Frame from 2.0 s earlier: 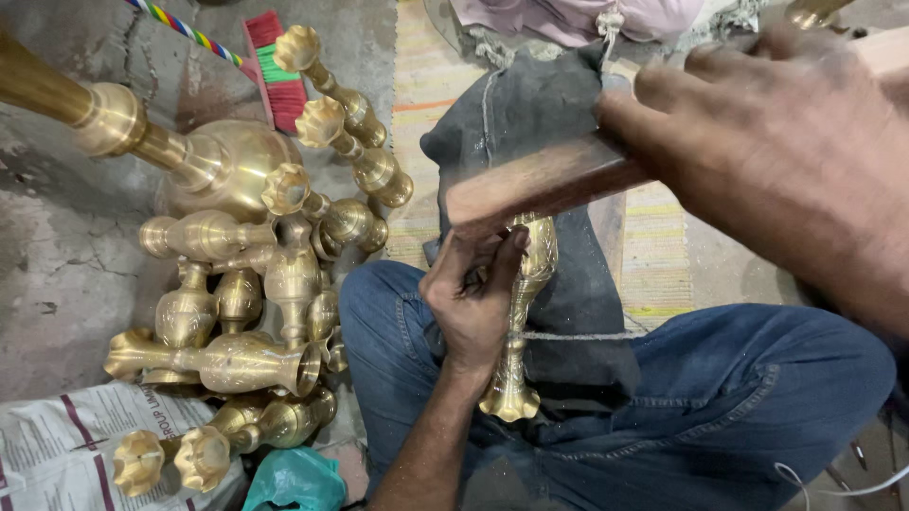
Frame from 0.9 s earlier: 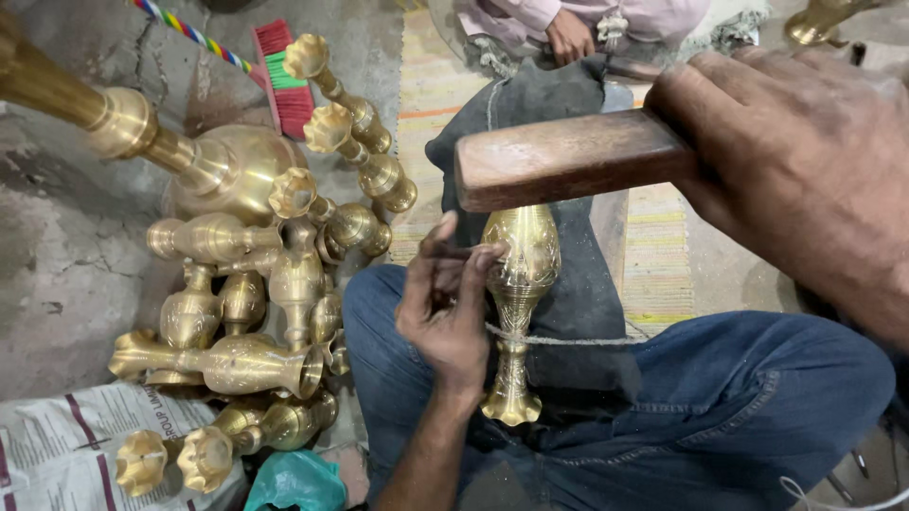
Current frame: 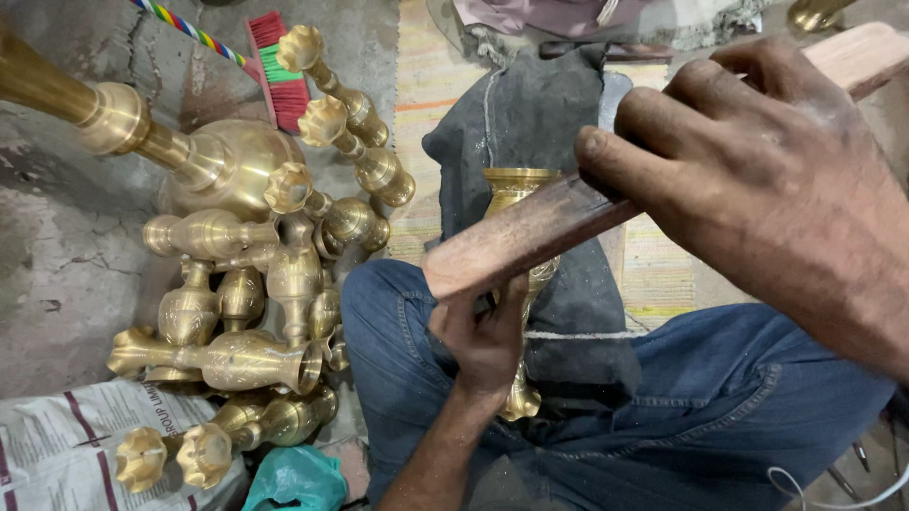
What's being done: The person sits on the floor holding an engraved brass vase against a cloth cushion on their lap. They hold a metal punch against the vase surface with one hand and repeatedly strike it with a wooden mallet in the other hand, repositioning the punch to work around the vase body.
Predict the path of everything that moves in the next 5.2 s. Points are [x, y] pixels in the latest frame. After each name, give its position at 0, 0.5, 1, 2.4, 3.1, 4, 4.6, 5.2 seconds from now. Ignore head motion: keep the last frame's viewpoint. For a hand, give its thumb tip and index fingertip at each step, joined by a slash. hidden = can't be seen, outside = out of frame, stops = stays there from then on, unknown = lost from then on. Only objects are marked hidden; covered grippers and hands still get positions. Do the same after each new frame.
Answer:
wooden mallet: [639, 170] [628, 180] [649, 179] [653, 182] [658, 180] [660, 183] [632, 183] [638, 207]
metal punch: [470, 284] [472, 288] [475, 292] [474, 290] [479, 287] [489, 295] [505, 267] [478, 256]
left hand: [520, 272]/[501, 265] [519, 265]/[503, 264] [506, 263]/[486, 260] [511, 262]/[484, 250] [515, 262]/[494, 250] [522, 265]/[509, 251] [528, 270]/[507, 254] [536, 287]/[517, 269]
right hand: [643, 177]/[603, 133] [638, 182]/[623, 132] [643, 199]/[632, 148] [659, 186]/[636, 145] [676, 184]/[657, 147] [670, 192]/[662, 151] [652, 198]/[654, 154] [646, 208]/[647, 160]

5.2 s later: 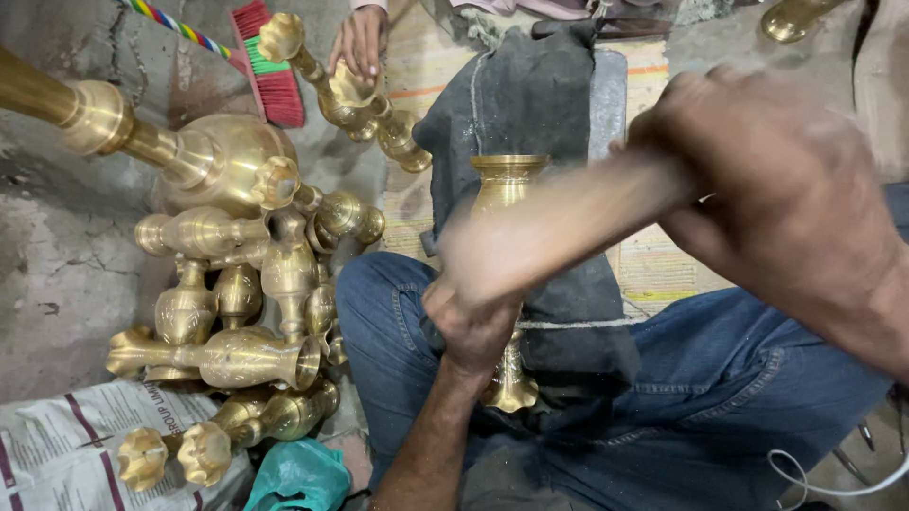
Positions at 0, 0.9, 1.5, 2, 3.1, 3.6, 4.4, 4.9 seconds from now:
wooden mallet: [632, 192] [569, 117] [554, 146] [564, 142] outside outside [637, 50] outside
metal punch: [472, 246] [435, 231] [453, 185] [472, 187] [515, 146] [517, 143] [522, 144] [526, 144]
engraved brass vase: [511, 291] [522, 261] [523, 264] stops
left hand: [532, 276]/[512, 258] [450, 232]/[426, 198] [473, 198]/[451, 159] [493, 207]/[477, 165] [532, 168]/[515, 138] [533, 164]/[514, 136] [535, 169]/[520, 130] [538, 170]/[529, 131]
right hand: [641, 192]/[640, 142] [533, 175]/[553, 166] [529, 176]/[562, 151] [533, 182]/[562, 151] [614, 41]/[633, 6] [633, 61]/outside [657, 70]/[668, 14] [661, 77]/[675, 27]

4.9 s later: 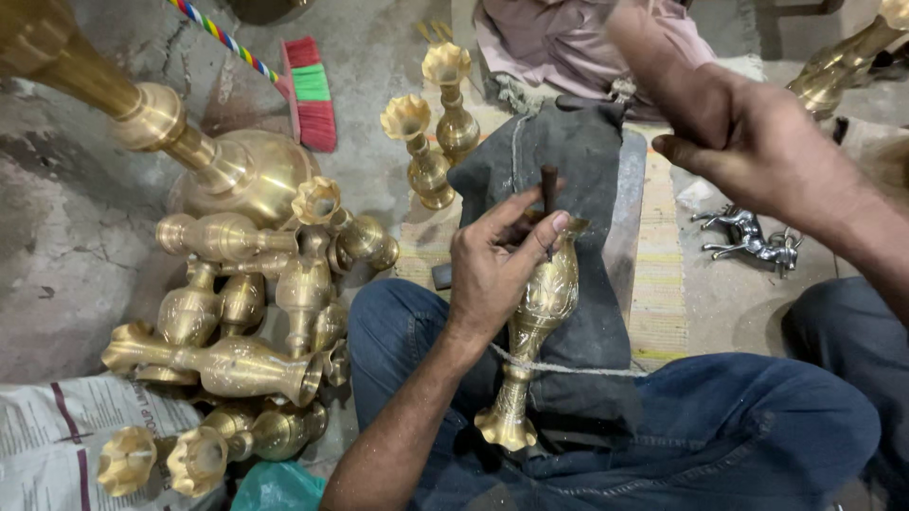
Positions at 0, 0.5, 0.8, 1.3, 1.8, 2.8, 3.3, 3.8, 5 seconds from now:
wooden mallet: [685, 94] [664, 119] [653, 152] [664, 117] [685, 94] [639, 164] [666, 119] [697, 101] [727, 100]
left hand: [559, 224]/[553, 188] [560, 223]/[549, 189] [562, 223]/[553, 189] [561, 226]/[554, 189] [558, 231]/[555, 197] [560, 236]/[560, 210] [556, 243]/[557, 205] [559, 241]/[562, 203] [558, 245]/[565, 204]
right hand: [671, 158]/[686, 119] [672, 169]/[686, 133] [677, 175]/[695, 142] [676, 167]/[689, 130] [662, 166]/[686, 152] [666, 186]/[680, 139] [667, 187]/[677, 141] [665, 170]/[683, 130] [665, 154]/[687, 141]

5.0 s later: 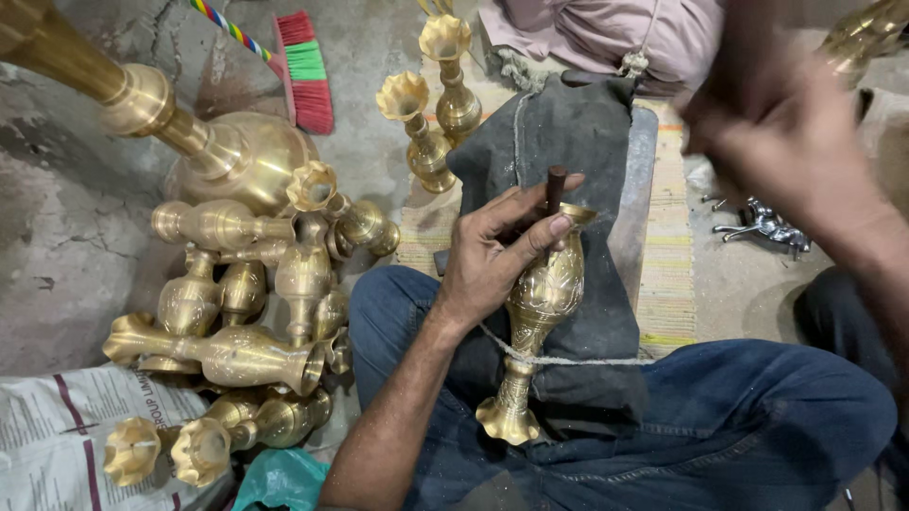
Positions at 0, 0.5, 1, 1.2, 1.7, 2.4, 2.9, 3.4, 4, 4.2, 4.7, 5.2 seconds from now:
wooden mallet: [746, 71] [671, 115] [629, 162] [607, 150] [558, 157] [668, 122] [641, 161] [646, 140] [686, 114] [637, 158] [635, 154] [649, 142]
metal punch: [554, 199] [553, 201] [540, 208] [458, 188] [529, 204] [555, 201] [560, 204] [550, 190] [562, 194] [559, 198] [564, 194] [568, 194]
engraved brass vase: [541, 302] [539, 304] [536, 302] [532, 300] stops
left hand: [563, 229]/[571, 186] [561, 230]/[568, 188] [550, 227]/[556, 195] [472, 193]/[464, 158] [538, 229]/[534, 197] [554, 234]/[563, 194] [557, 234]/[561, 207] [553, 227]/[565, 189] [559, 229]/[569, 189] [550, 233]/[554, 202] [559, 230]/[567, 198] [562, 228]/[574, 188]
right hand: [677, 131]/[701, 116] [678, 165]/[692, 119] [645, 187]/[658, 145] [594, 212]/[601, 189] [556, 214]/[536, 176] [672, 152]/[697, 117] [647, 176]/[677, 167] [650, 168]/[676, 138] [655, 138]/[679, 124] [652, 168]/[663, 143] [646, 178]/[667, 151] [644, 172]/[664, 144]

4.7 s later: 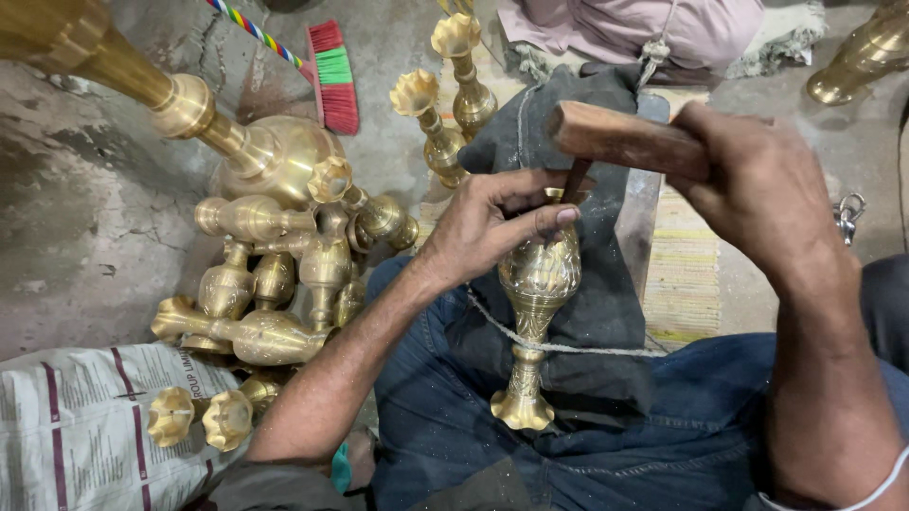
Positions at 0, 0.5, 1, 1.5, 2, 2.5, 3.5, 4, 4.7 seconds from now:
wooden mallet: [650, 145] [663, 133] [688, 121] [589, 165] [617, 153] [649, 141] [686, 134] [700, 110] [654, 159]
metal punch: [572, 186] [574, 185] [574, 187] [487, 151] [571, 185] stops
left hand: [567, 221]/[577, 190] [568, 218]/[582, 179] [564, 219]/[581, 178] [500, 170]/[500, 133] [568, 218]/[570, 181] [565, 216]/[570, 185] [569, 220]/[573, 185] [573, 216]/[581, 184] [570, 216]/[570, 189]
right hand: [662, 169]/[684, 140] [658, 163]/[680, 134] [649, 170]/[675, 151] [580, 222]/[591, 181] [596, 204]/[610, 179] [654, 166]/[667, 121] [668, 184]/[686, 161] [661, 179]/[697, 169] [662, 187]/[679, 143]

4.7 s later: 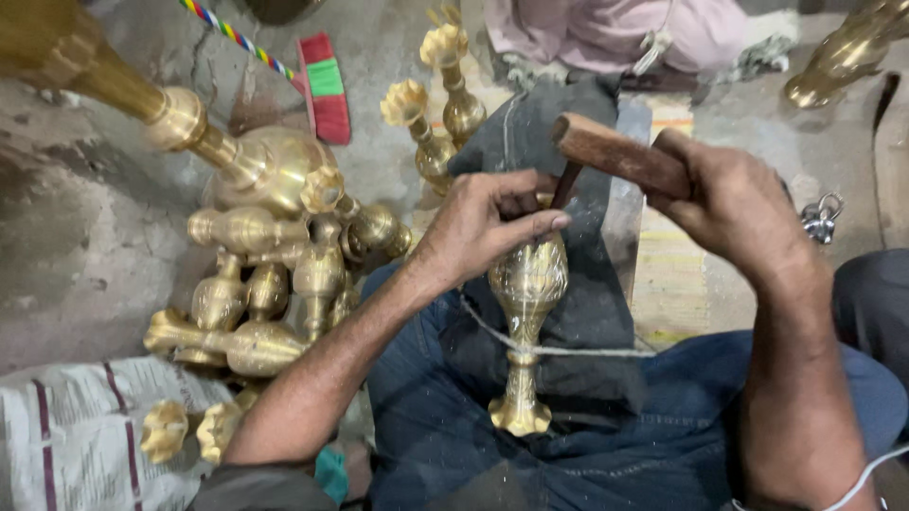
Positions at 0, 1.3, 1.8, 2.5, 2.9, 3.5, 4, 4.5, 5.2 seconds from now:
wooden mallet: [642, 163] [673, 132] [633, 159] [708, 113] [640, 156] [702, 114] [636, 155] [667, 130] [719, 115]
left hand: [561, 220]/[561, 194] [562, 222]/[566, 188] [557, 221]/[560, 195] [560, 214]/[566, 177] [562, 213]/[568, 185] [561, 213]/[569, 177] [563, 213]/[571, 190] [559, 213]/[573, 174] [556, 214]/[570, 178]
right hand: [650, 191]/[665, 147] [647, 193]/[664, 162] [650, 175]/[659, 135] [650, 172]/[674, 154] [645, 177]/[663, 158] [638, 170]/[664, 158] [646, 169]/[666, 138] [653, 161]/[678, 148] [658, 172]/[679, 153]

